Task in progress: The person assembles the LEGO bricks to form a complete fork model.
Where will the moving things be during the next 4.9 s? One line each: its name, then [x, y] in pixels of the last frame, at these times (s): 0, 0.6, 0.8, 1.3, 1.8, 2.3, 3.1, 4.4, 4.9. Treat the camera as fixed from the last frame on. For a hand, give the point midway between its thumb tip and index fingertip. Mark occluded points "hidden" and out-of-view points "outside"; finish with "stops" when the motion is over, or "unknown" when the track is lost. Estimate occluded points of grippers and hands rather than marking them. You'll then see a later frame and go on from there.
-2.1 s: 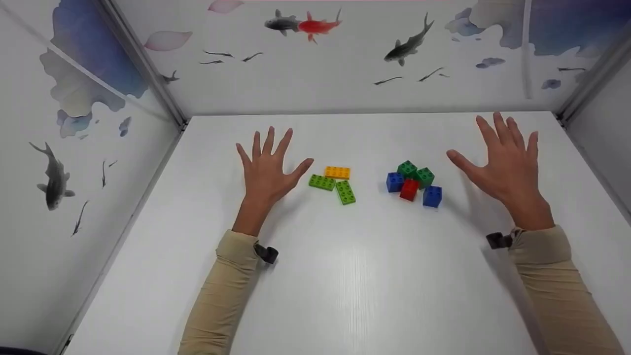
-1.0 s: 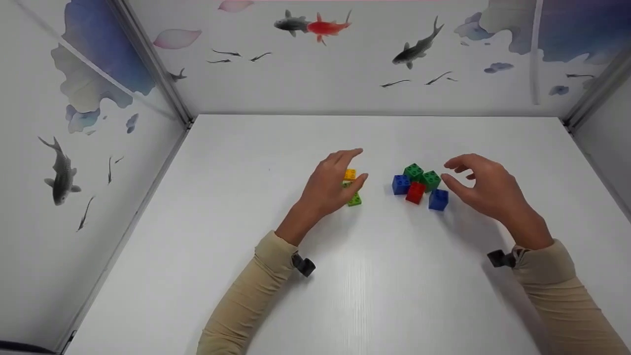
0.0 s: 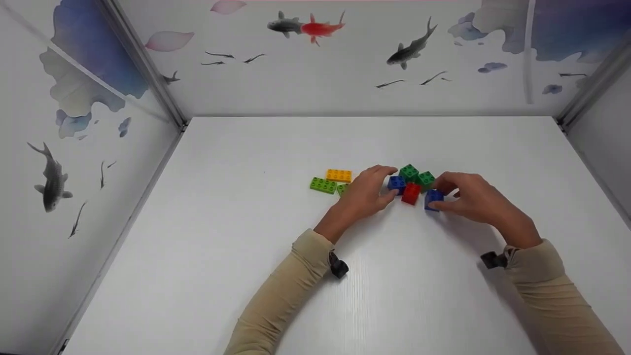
blue square brick: [396, 185] [397, 185] [397, 184] [396, 184] [385, 198] [382, 210] [376, 217] [377, 222] [377, 222]
blue square brick: [434, 200] [434, 201] [435, 200] [436, 196] [427, 187] [412, 193] [392, 204] [379, 207] [379, 207]
left hand: [401, 183] [402, 184] [402, 182] [400, 182] [389, 196] [385, 209] [378, 216] stops
right hand: [435, 201] [434, 203] [433, 203] [435, 198] [428, 191] [412, 199] [393, 209] [380, 211] [380, 212]

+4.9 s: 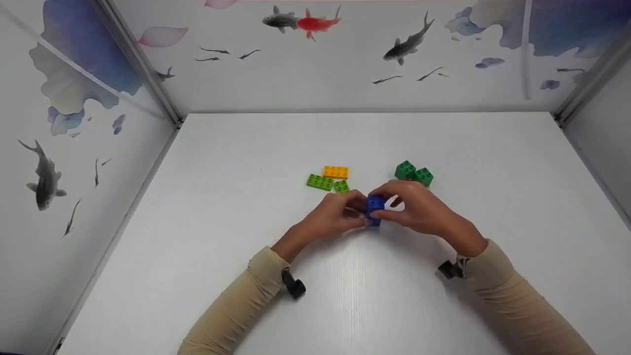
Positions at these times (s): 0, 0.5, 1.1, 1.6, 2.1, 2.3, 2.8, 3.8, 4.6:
blue square brick: [374, 219] [374, 220] [374, 220] [374, 219] [374, 220] [374, 220] [374, 220] [372, 209] [313, 189]
blue square brick: [376, 204] [376, 205] [376, 205] [375, 205] [375, 206] [375, 206] [375, 205] [372, 199] [310, 177]
left hand: [373, 216] [374, 216] [374, 216] [373, 216] [374, 216] [374, 216] [373, 217] [371, 211] [313, 190]

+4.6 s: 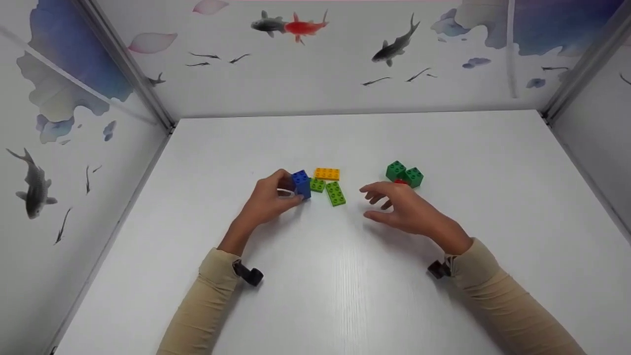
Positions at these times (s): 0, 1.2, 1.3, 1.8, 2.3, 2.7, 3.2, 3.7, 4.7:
blue square brick: [304, 191] [282, 181] stops
blue square brick: [301, 179] [280, 168] stops
lime green flat plate: [315, 184] [315, 184] [315, 184] [315, 184] [316, 189] [317, 190] [332, 202] [343, 217] [344, 219]
lime green flat plate: [335, 193] [335, 193] [335, 193] [335, 193] [333, 194] [339, 196] [363, 209] [370, 218] [371, 219]
left hand: [305, 192] [299, 162] [309, 169] [323, 184] [322, 188] [325, 192] [342, 203] [353, 219] [354, 222]
right hand: [367, 206] [352, 203] [350, 202] [342, 199] [339, 199] [349, 202] [372, 213] [380, 222] [380, 224]

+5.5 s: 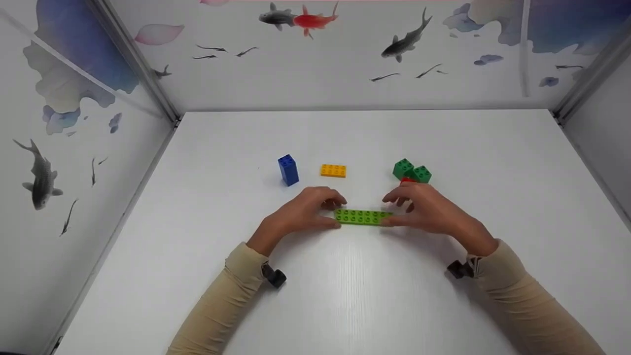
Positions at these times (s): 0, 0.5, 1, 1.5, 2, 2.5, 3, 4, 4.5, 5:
dark green square brick: [421, 175] [421, 175] [420, 176] [422, 181] [425, 170] [409, 175] [397, 191] [390, 212] stops
right hand: [388, 214] [428, 172] [425, 177] [425, 181] [427, 171] [413, 175] [402, 193] [393, 213] stops

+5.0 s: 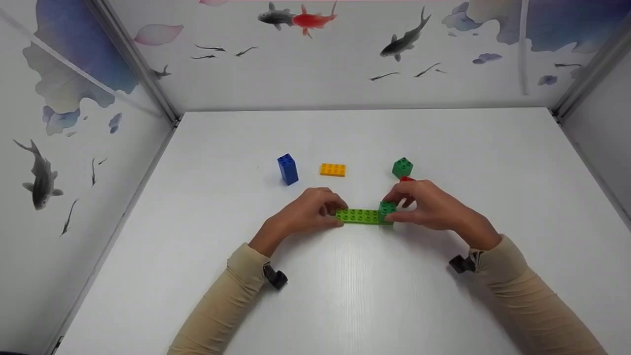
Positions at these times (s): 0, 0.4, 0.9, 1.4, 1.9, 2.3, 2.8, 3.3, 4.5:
red square brick: [405, 178] [405, 178] [405, 178] [405, 178] [405, 178] [405, 178] [405, 178] [406, 187] [382, 186]
right hand: [390, 214] [390, 215] [391, 215] [390, 217] [388, 214] [388, 209] [408, 187] [411, 187] [389, 189]

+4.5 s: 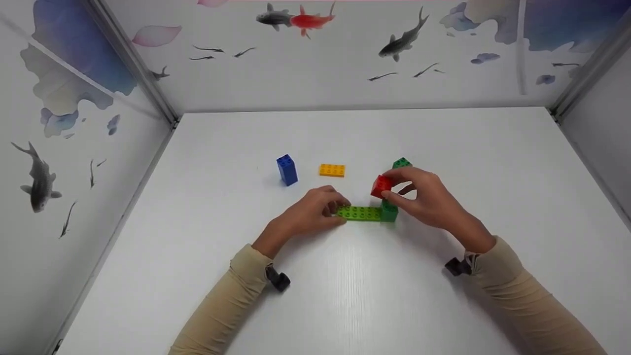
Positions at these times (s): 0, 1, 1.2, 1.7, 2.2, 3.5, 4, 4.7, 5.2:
red square brick: [382, 186] [370, 204] [369, 206] stops
right hand: [388, 189] [374, 206] [372, 208] [372, 210] [371, 210] [370, 210] [396, 174] [404, 165] [405, 168]

